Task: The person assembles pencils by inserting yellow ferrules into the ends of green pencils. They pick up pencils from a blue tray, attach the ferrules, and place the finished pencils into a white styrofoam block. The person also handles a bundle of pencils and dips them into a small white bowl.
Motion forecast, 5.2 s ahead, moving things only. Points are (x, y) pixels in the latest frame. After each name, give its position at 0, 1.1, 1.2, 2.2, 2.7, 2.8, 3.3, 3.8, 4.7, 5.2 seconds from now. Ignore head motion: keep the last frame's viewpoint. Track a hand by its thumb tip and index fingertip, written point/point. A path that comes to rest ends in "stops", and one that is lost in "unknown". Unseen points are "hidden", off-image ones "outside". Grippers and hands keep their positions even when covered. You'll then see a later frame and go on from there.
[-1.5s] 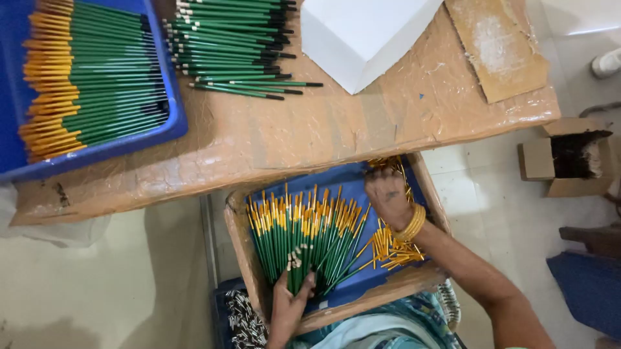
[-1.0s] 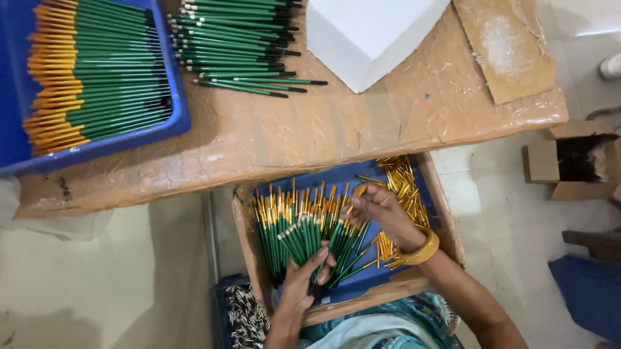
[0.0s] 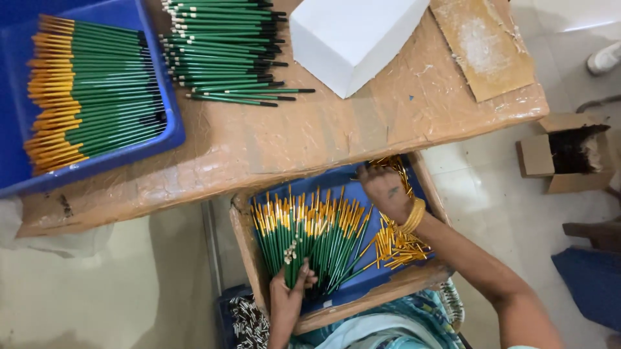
bunch of green brush handles: (293, 266) (299, 261) (298, 258) (304, 266) (298, 261) (299, 254) (303, 246) (305, 244) (295, 263) (307, 245)
gold ferrule with bristles: hidden hidden hidden hidden hidden hidden (366, 191) (354, 199) hidden hidden
left hand: (305, 266)/(306, 260) (316, 259)/(309, 244) (317, 257)/(312, 244) (319, 268)/(318, 259) (307, 264)/(306, 250) (314, 256)/(314, 241) (320, 248)/(323, 234) (323, 246)/(327, 236) (308, 266)/(310, 258) (325, 250)/(329, 240)
right hand: (369, 184)/(364, 173) (349, 186)/(350, 182) (350, 185)/(351, 179) (377, 169)/(372, 155) (372, 165)/(376, 158) (375, 165)/(380, 158) (380, 197)/(378, 190) (355, 199)/(351, 202) (354, 172)/(349, 158) (350, 204)/(348, 207)

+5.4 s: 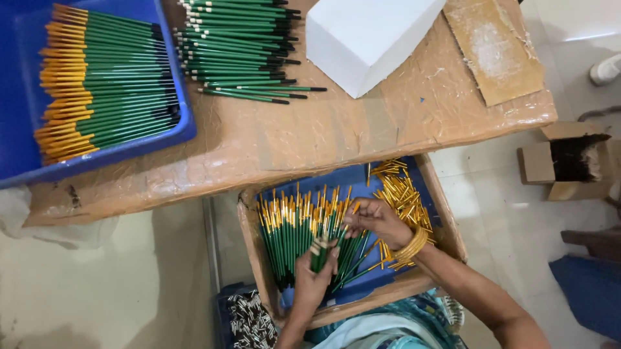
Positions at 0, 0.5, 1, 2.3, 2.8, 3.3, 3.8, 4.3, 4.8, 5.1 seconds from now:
bunch of green brush handles: (319, 255) (302, 260) (314, 247) (318, 247) (339, 257) (330, 261) (319, 247) (331, 260) (305, 255) (321, 241)
gold ferrule with bristles: hidden hidden hidden hidden hidden hidden (370, 203) (359, 222) hidden hidden
left hand: (336, 255)/(338, 243) (315, 262)/(316, 253) (331, 250)/(336, 240) (336, 250)/(340, 240) (333, 269)/(337, 242) (339, 272)/(337, 258) (336, 249)/(342, 239) (343, 258)/(344, 249) (317, 261)/(318, 249) (338, 247)/(343, 235)
right hand: (349, 218)/(348, 221) (371, 175)/(369, 164) (358, 208)/(353, 212) (365, 204)/(363, 207) (371, 178)/(365, 163) (384, 189)/(381, 181) (372, 203)/(368, 207) (355, 225)/(355, 229) (388, 174)/(386, 174) (367, 204)/(365, 204)

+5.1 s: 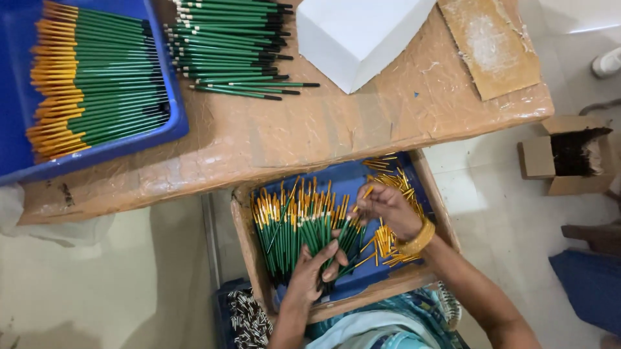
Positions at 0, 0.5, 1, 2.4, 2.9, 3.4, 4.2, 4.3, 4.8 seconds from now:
bunch of green brush handles: (316, 238) (326, 252) (302, 249) (303, 244) (317, 233) (338, 246) (323, 236) (324, 236) (307, 259)
gold ferrule with bristles: (364, 197) (357, 211) hidden hidden hidden hidden hidden hidden hidden
gold ferrule with bristles: hidden hidden hidden hidden (372, 188) (359, 210) hidden hidden hidden
left hand: (333, 244)/(338, 233) (328, 254)/(325, 239) (320, 255)/(318, 240) (315, 250)/(320, 240) (335, 241)/(340, 230) (336, 258)/(334, 237) (335, 245)/(344, 235) (338, 246)/(345, 235) (319, 262)/(321, 255)
right hand: (362, 202)/(360, 201) (358, 214)/(355, 219) (376, 169)/(378, 164) (386, 171)/(391, 173) (371, 191)/(368, 190) (360, 207)/(358, 211) (366, 201)/(364, 201) (364, 205)/(362, 205) (374, 167)/(369, 159)

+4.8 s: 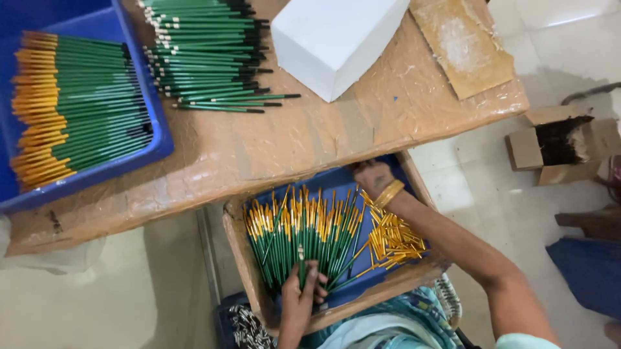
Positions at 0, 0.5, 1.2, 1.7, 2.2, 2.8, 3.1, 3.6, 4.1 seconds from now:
bunch of green brush handles: (302, 268) (313, 246) (308, 261) (311, 249) (326, 255) (311, 246) (317, 247) (309, 262) (320, 250)
gold ferrule with bristles: hidden hidden hidden (350, 206) (344, 219) hidden hidden hidden hidden
gold ferrule with bristles: hidden hidden hidden hidden hidden (353, 198) (355, 213) hidden hidden
left hand: (314, 270)/(316, 263) (327, 251)/(333, 239) (309, 266)/(307, 249) (324, 256)/(329, 242) (326, 260)/(326, 240) (320, 257)/(327, 245) (330, 257)/(335, 247) (313, 271)/(312, 256) (328, 263)/(321, 246)
right hand: (362, 172)/(356, 164) (351, 206)/(348, 207) (366, 179)/(371, 176) (347, 209)/(346, 211) (342, 216)/(344, 221) (353, 200)/(349, 201) (351, 215)/(350, 219) (371, 183)/(383, 174) (375, 184)/(375, 171)

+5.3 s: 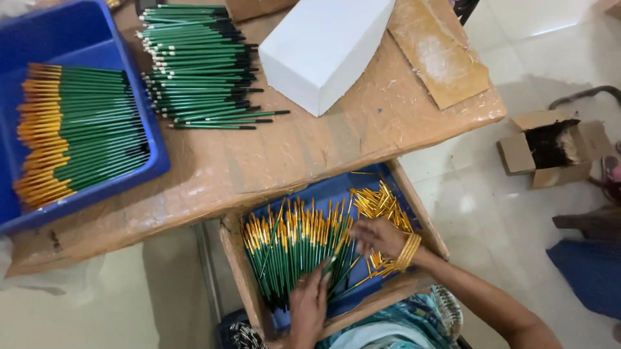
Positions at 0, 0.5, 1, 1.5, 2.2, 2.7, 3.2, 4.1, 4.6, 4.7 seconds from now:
bunch of green brush handles: (327, 268) (313, 263) (322, 255) hidden hidden hidden hidden hidden hidden hidden
thick bundle of green brush handles: hidden hidden hidden hidden (204, 113) (204, 91) (219, 106) (238, 124) (292, 123) (297, 123)
gold ferrule with bristles: hidden (349, 201) (340, 213) hidden hidden hidden hidden hidden hidden hidden
left hand: (325, 277)/(326, 259) (312, 270)/(313, 258) (314, 264)/(322, 255) (333, 269)/(302, 232) (326, 246)/(313, 221) (256, 208)/(233, 185) (248, 208)/(236, 188) (242, 206)/(241, 192) (312, 177)/(269, 136) (311, 179)/(269, 135)
right hand: (353, 235)/(356, 242) (350, 189)/(350, 187) (341, 210)/(341, 216) (318, 222)/(319, 204) (228, 141)/(217, 72) (215, 111)/(191, 75) (223, 113)/(208, 95) (252, 136)/(230, 113) (269, 137)/(275, 94) (274, 135)/(283, 97)

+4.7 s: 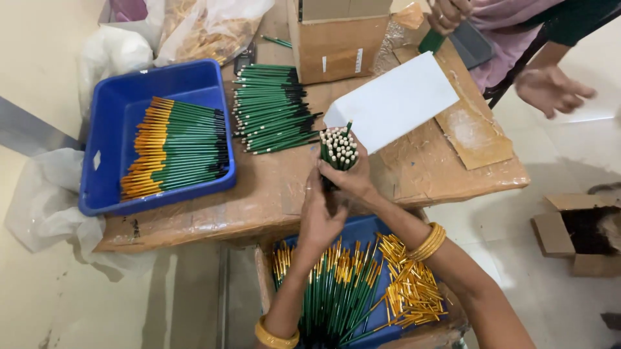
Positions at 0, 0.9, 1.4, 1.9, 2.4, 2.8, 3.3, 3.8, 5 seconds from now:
thick bundle of green brush handles: (339, 153) (311, 168) (404, 214) (423, 177) (422, 173) (431, 147) (398, 70) (386, 79) (432, 63)
white cardboard box cover: (393, 103) (393, 103) (393, 103) (393, 103) (399, 85) (338, 64) (261, 53) (260, 57) (346, 50)
left hand: (345, 200)/(315, 161) (335, 170)/(317, 145) (366, 190)/(325, 150) (314, 149)/(323, 129) (392, 147)/(347, 97) (299, 136)/(291, 122) (252, 142)/(253, 123) (252, 144)/(251, 131) (312, 124)/(286, 109)
right hand: (319, 162)/(329, 133) (310, 210)/(303, 168) (396, 257)/(410, 245) (404, 166)/(418, 167) (403, 161)/(416, 163) (424, 129)/(437, 130) (389, 45)/(404, 49) (374, 58)/(386, 63) (435, 30)/(447, 35)

